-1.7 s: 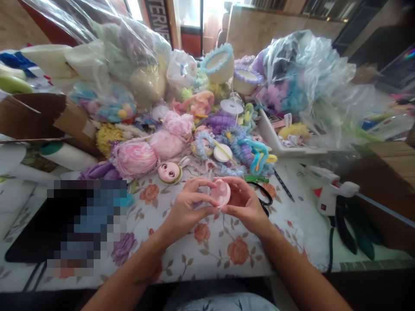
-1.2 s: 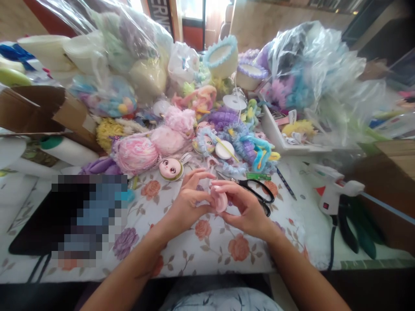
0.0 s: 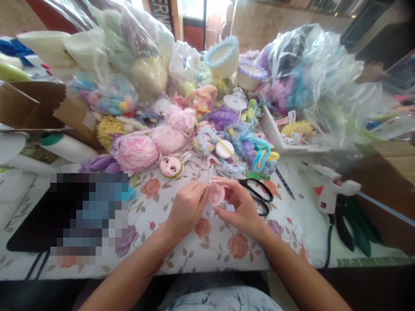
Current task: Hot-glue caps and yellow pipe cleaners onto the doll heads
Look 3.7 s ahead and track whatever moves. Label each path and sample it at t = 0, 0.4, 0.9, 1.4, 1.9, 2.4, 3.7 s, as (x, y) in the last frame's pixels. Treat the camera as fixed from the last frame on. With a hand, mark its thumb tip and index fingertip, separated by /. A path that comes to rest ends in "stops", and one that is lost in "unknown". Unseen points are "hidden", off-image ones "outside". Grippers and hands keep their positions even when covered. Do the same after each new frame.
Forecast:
pink doll head: (216, 194) (220, 189) (211, 200) (216, 196) (213, 200) (212, 203) (219, 186)
left hand: (209, 189)/(211, 193) (186, 172)/(185, 173) (209, 186)/(208, 189) (189, 173)/(189, 182) (213, 189)/(217, 187) (210, 188)/(211, 190) (206, 184)/(207, 187)
right hand: (216, 208)/(217, 183) (223, 201)/(222, 176) (215, 212)/(209, 184) (221, 201)/(213, 181) (219, 207)/(214, 187) (218, 214)/(213, 189) (222, 194)/(222, 181)

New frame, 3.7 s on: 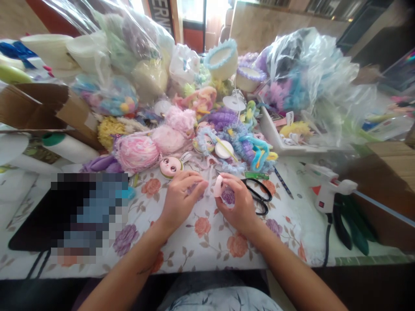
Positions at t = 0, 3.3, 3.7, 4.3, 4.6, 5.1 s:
pink doll head: (218, 186) (204, 178) (202, 174) (206, 180) stops
yellow pipe cleaner: (223, 148) hidden (277, 241) (224, 220) (232, 220) (232, 221)
left hand: (206, 183)/(206, 187) (204, 179)/(204, 177) (202, 177)/(202, 174) (206, 180)/(202, 181) stops

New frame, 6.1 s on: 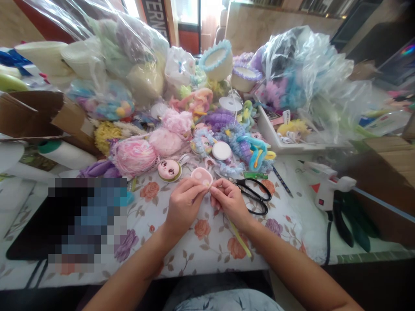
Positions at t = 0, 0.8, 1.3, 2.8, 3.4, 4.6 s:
yellow pipe cleaner: (232, 226) (231, 223) (230, 219) (230, 221) (234, 209) (201, 206)
left hand: (207, 188)/(210, 190) (206, 188)/(209, 190) (206, 186)/(207, 181) (207, 186)/(209, 184) (203, 188)/(209, 188) (204, 190)/(206, 199)
right hand: (211, 186)/(213, 191) (210, 188)/(213, 192) (211, 188)/(212, 190) (210, 188)/(210, 192) (212, 191)/(209, 190) (212, 197)/(207, 194)

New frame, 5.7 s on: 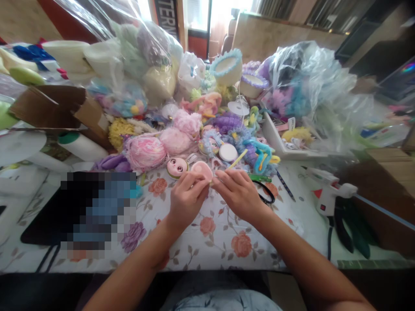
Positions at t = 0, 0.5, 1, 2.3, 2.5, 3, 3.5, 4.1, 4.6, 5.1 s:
pink doll head: (202, 173) (203, 176) (202, 175) (205, 179) (204, 178) (204, 178) (205, 176) (206, 188) (204, 192) (204, 192)
yellow pipe cleaner: (232, 165) (225, 215) (229, 220) (244, 210) (230, 225) (241, 220) (239, 212) (211, 156) (214, 162) (214, 163)
black-handled scissors: (257, 189) (257, 189) (257, 189) hidden hidden hidden hidden (248, 192) (254, 199) (250, 207)
left hand: (207, 183)/(211, 184) (209, 187)/(212, 189) (208, 184)/(210, 188) (212, 190)/(214, 192) (210, 189)/(214, 188) (210, 189)/(214, 186) (209, 187)/(213, 188) (210, 181)/(209, 181) (208, 186)/(212, 181) (209, 186)/(214, 179)
right hand: (219, 185)/(212, 180) (213, 186)/(217, 195) (217, 189)/(215, 196) (212, 189)/(217, 195) (213, 188)/(216, 193) (213, 191)/(216, 195) (211, 190)/(215, 193) (252, 197)/(257, 194) (250, 202)/(258, 204) (243, 217)/(252, 217)

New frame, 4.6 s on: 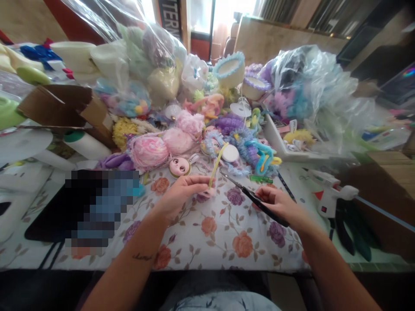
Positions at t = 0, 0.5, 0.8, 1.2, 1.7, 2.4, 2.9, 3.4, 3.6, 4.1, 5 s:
pink doll head: (206, 192) (206, 192) (205, 192) (205, 193) (203, 189) (203, 186) (211, 189) (214, 195) (214, 197) (211, 200) (213, 193)
yellow pipe cleaner: (217, 162) (217, 163) (217, 164) (218, 166) (217, 161) (228, 165) stops
black-handled scissors: (256, 200) (252, 207) (251, 208) (251, 209) (243, 204) (249, 195) (262, 194) stops
left hand: (210, 186)/(214, 181) (211, 186)/(215, 179) (211, 187)/(216, 180) (210, 188)/(213, 183) (209, 183)/(211, 176) (207, 179)/(208, 176) (211, 179)/(208, 181) (214, 185)/(211, 188) (213, 183)/(210, 187) (215, 184)/(212, 183) (209, 173)/(212, 175)
right hand: (252, 203)/(259, 205) (245, 217)/(253, 217) (243, 217)/(254, 216) (242, 217)/(254, 216) (233, 207)/(236, 211) (250, 201)/(256, 203) (217, 197)/(218, 184) (216, 201)/(215, 200) (214, 200)/(214, 201) (213, 201)/(211, 200) (216, 195)/(214, 195)

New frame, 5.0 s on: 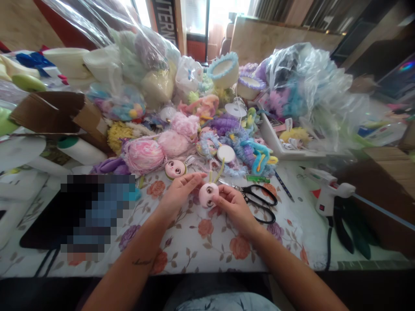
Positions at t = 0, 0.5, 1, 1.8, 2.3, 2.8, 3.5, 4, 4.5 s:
pink doll head: (208, 195) (200, 177) (198, 175) (195, 182) (209, 186) (205, 175) (209, 179) stops
yellow pipe cleaner: (221, 169) (222, 165) (224, 172) (232, 177) (226, 184) (229, 171) (219, 186) (218, 184) (216, 183)
left hand: (203, 175)/(207, 176) (199, 175)/(200, 174) (196, 172)/(196, 170) (191, 168)/(196, 168) (201, 174)/(208, 173) (201, 177)/(203, 173) (210, 184)/(206, 183) (211, 186)/(209, 186) (211, 186)/(209, 187)
right hand: (210, 198)/(209, 197) (220, 181)/(212, 182) (228, 181)/(215, 179) (227, 176)/(227, 185) (212, 189)/(214, 189) (235, 170)/(222, 173) (216, 186)/(216, 190) stops

